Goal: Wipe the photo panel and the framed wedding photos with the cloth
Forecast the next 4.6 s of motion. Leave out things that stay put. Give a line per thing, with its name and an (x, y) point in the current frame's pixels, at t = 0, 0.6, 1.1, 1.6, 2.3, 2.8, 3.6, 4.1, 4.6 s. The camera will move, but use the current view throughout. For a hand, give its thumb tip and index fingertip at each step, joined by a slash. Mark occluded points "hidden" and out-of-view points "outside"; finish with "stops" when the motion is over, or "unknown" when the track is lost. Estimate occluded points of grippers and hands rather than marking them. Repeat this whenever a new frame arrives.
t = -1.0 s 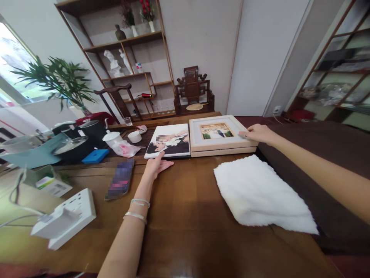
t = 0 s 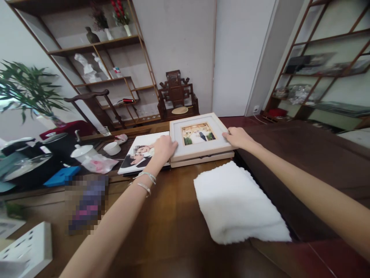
light wooden framed wedding photo of couple under golden arch: (198, 135) (169, 151) (121, 231) (150, 252) (172, 252) (188, 241) (190, 237) (189, 224) (189, 222)
white fluffy cloth: (236, 204) (236, 204) (236, 204) (236, 204) (284, 179) (282, 168) (223, 182) (222, 174) (211, 170)
left hand: (177, 143)/(172, 143) (121, 168)/(127, 163) outside/(48, 255) (97, 269)/(100, 248) (127, 255)/(129, 238) (142, 237)/(147, 231) (147, 238)/(141, 217) (152, 225)/(158, 202) (154, 224)/(162, 203)
right hand: (223, 134)/(226, 134) (246, 137)/(242, 148) (266, 205)/(281, 217) (272, 229)/(271, 223) (283, 182)/(292, 163) (279, 188)/(291, 169) (239, 205)/(217, 204) (233, 200)/(211, 195) (225, 192)/(206, 192)

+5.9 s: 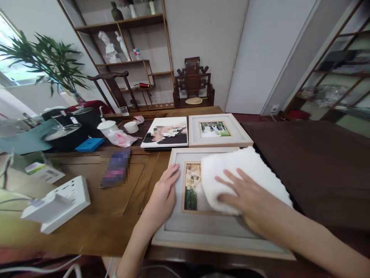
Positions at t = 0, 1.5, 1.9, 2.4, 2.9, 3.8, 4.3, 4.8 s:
white fluffy cloth: (242, 180) (233, 160) (233, 218) (225, 152) (249, 189) (259, 231) (228, 144) (226, 223)
right hand: (245, 208)/(217, 201) (240, 182)/(212, 176) (260, 251)/(219, 241) (230, 166)/(206, 161) (270, 202)/(253, 186) (272, 261)/(231, 255) (229, 161)/(210, 149) (245, 260)/(208, 271)

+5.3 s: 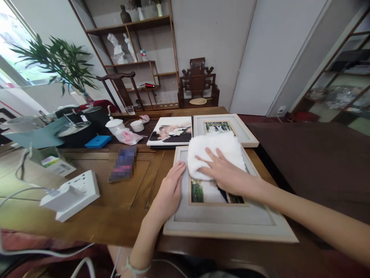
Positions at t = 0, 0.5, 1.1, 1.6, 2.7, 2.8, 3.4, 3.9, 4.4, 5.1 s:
white fluffy cloth: (215, 155) (221, 180) (219, 193) (265, 137) (249, 151) (251, 162) (243, 151) (262, 227) (235, 149) (240, 165)
left hand: (182, 176)/(189, 166) (182, 176)/(188, 166) (185, 176)/(188, 163) (189, 180)/(190, 169) (189, 179)/(190, 169) (189, 179)/(190, 168) (189, 180)/(192, 170) (187, 177)/(190, 168) stops
right hand: (223, 176)/(196, 171) (251, 193)/(215, 184) (202, 224)/(198, 220) (291, 137)/(283, 144) (263, 167)/(234, 161) (266, 183)/(233, 174) (247, 168)/(227, 153) (297, 274)/(246, 262) (246, 163)/(218, 158) (246, 184)/(218, 170)

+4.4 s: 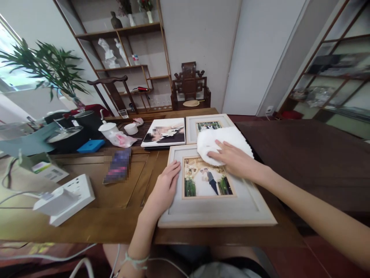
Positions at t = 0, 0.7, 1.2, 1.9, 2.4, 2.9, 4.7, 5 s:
white fluffy cloth: (223, 146) (227, 159) (226, 163) (216, 155) (216, 172) (215, 165) (234, 185) (216, 154)
right hand: (233, 158)/(209, 155) (233, 177)/(208, 165) (233, 183)/(205, 175) (224, 173)/(197, 163) (225, 194)/(195, 190) (225, 183)/(197, 181) (227, 217)/(210, 219) unknown

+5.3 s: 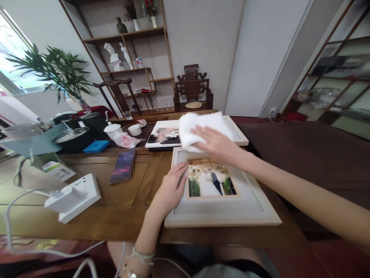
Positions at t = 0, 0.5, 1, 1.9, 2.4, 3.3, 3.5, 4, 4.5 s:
white fluffy cloth: (203, 130) (195, 149) (243, 147) (236, 142) (257, 208) (249, 193) (239, 208) (224, 151) (226, 202)
right hand: (207, 146)/(192, 144) (191, 160)/(180, 161) (240, 158)/(229, 163) (239, 157)/(223, 153) (273, 236)/(235, 230) (251, 220)/(227, 215) (239, 237)/(218, 231) (225, 170)/(206, 164) (248, 227)/(219, 229)

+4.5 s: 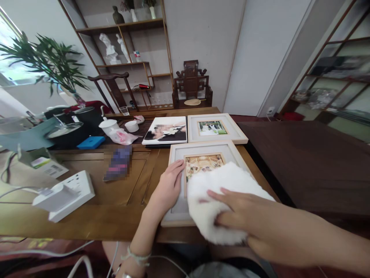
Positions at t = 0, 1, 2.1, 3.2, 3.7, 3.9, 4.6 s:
white fluffy cloth: (225, 201) (220, 191) (259, 144) (242, 138) (233, 146) (242, 169) (225, 146)
right hand: (247, 227)/(217, 229) (240, 202)/(209, 197) (267, 136)/(259, 139) (258, 143)/(247, 146) (232, 161)/(216, 159) (244, 192)/(224, 189) (226, 162)/(211, 159)

